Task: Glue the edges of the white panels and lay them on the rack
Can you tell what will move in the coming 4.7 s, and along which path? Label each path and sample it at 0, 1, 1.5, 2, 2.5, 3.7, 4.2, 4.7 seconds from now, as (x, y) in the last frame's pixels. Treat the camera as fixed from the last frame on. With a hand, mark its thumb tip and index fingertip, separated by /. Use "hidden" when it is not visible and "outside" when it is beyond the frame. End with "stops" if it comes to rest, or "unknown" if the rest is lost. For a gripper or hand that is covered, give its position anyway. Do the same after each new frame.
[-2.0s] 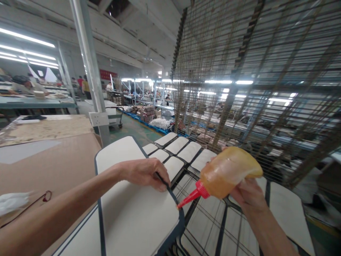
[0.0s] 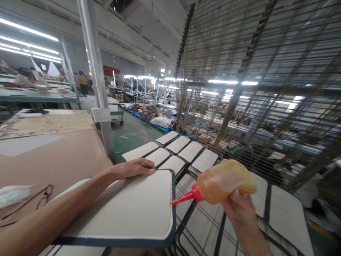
glue squeeze bottle with red nozzle: (221, 182) (226, 188) (223, 184) (215, 176) (207, 176) (207, 184) (208, 188) (205, 190)
white panel with dark border: (120, 210) (119, 203) (133, 198) (140, 198) (140, 197) hidden (147, 188) hidden
left hand: (158, 172)/(149, 175) (150, 163)/(144, 168) (152, 162)/(146, 164) stops
right hand: (232, 187)/(230, 163) (232, 193)/(235, 173) (230, 188)/(237, 176) (221, 180)/(228, 168) (212, 178)/(215, 168) (214, 187)/(215, 178) (215, 192)/(217, 176) (213, 195)/(215, 176)

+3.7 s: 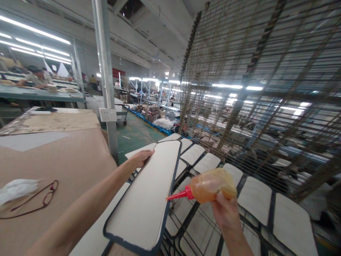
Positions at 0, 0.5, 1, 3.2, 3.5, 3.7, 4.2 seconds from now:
glue squeeze bottle with red nozzle: (210, 186) (211, 190) (208, 192) (201, 194) (181, 188) (185, 187) (179, 186)
white panel with dark border: hidden (150, 188) hidden hidden (164, 166) (167, 169) (163, 172)
right hand: (218, 189)/(218, 181) (218, 195)/(220, 179) (216, 197)/(218, 179) (210, 193)/(203, 188) (191, 189)/(184, 183) (195, 188)/(189, 182) (190, 186)/(183, 182)

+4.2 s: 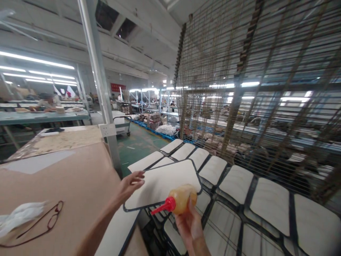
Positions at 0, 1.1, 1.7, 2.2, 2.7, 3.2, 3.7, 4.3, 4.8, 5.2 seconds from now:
glue squeeze bottle with red nozzle: (180, 199) (229, 181) (230, 186) (231, 189) (229, 193) (230, 194) (224, 194) (218, 197) (216, 198) (213, 200)
white panel with dark border: (163, 184) (135, 203) (136, 204) (134, 201) (139, 201) (143, 201) (146, 203) (150, 202) stops
left hand: (145, 185)/(145, 176) (142, 179)/(148, 179) stops
right hand: (191, 198)/(185, 194) (237, 183)/(239, 173) (239, 190)/(240, 179) (238, 193)/(240, 177) (234, 196)/(241, 185) (233, 194)/(242, 187) (227, 196)/(237, 186) (222, 200)/(231, 189) (219, 203)/(227, 191) (217, 204)/(224, 193)

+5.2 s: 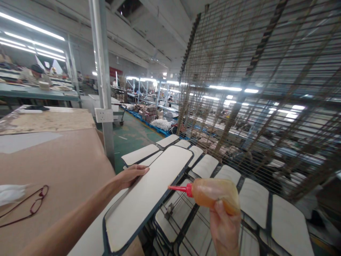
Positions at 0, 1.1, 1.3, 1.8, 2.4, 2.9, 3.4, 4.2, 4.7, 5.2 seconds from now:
glue squeeze bottle with red nozzle: (213, 194) (202, 201) (196, 206) (214, 182) (204, 187) (212, 170) (197, 185) (211, 169) (211, 174) (211, 174)
white panel with dark border: (149, 193) (152, 182) (151, 181) (152, 182) (154, 180) (161, 185) (160, 184) (160, 186) stops
left hand: (152, 170)/(151, 176) (153, 164)/(153, 167) (153, 163)/(152, 165) (153, 161)/(152, 164) (155, 161)/(154, 163) (162, 168)/(164, 167) (162, 169)/(166, 163) (159, 172)/(164, 165) stops
right hand: (218, 198)/(223, 189) (207, 206)/(214, 190) (200, 213)/(207, 196) (218, 183)/(226, 174) (208, 192)/(213, 180) (217, 170)/(225, 166) (201, 188)/(211, 177) (213, 173)/(221, 166) (214, 178)/(222, 172) (213, 178)/(222, 173)

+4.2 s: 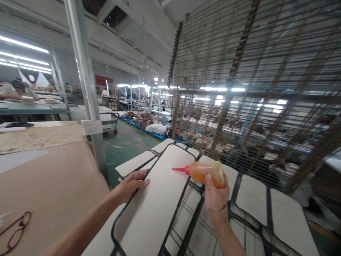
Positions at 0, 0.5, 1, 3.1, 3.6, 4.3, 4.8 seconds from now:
glue squeeze bottle with red nozzle: (205, 173) (206, 178) (206, 178) (281, 226) (273, 219) (264, 210) (243, 200)
white panel with dark border: (155, 198) (152, 198) (153, 199) (185, 215) (184, 214) (182, 204) (182, 205)
left hand: (152, 182)/(158, 174) (149, 182)/(155, 172) (150, 183)/(155, 173) (162, 210)/(157, 201) (165, 232)/(164, 230) (167, 226)/(164, 222) (139, 224)/(137, 215)
right hand: (207, 177)/(215, 169) (209, 182)/(217, 174) (208, 183)/(217, 175) (297, 229)/(281, 219) unknown

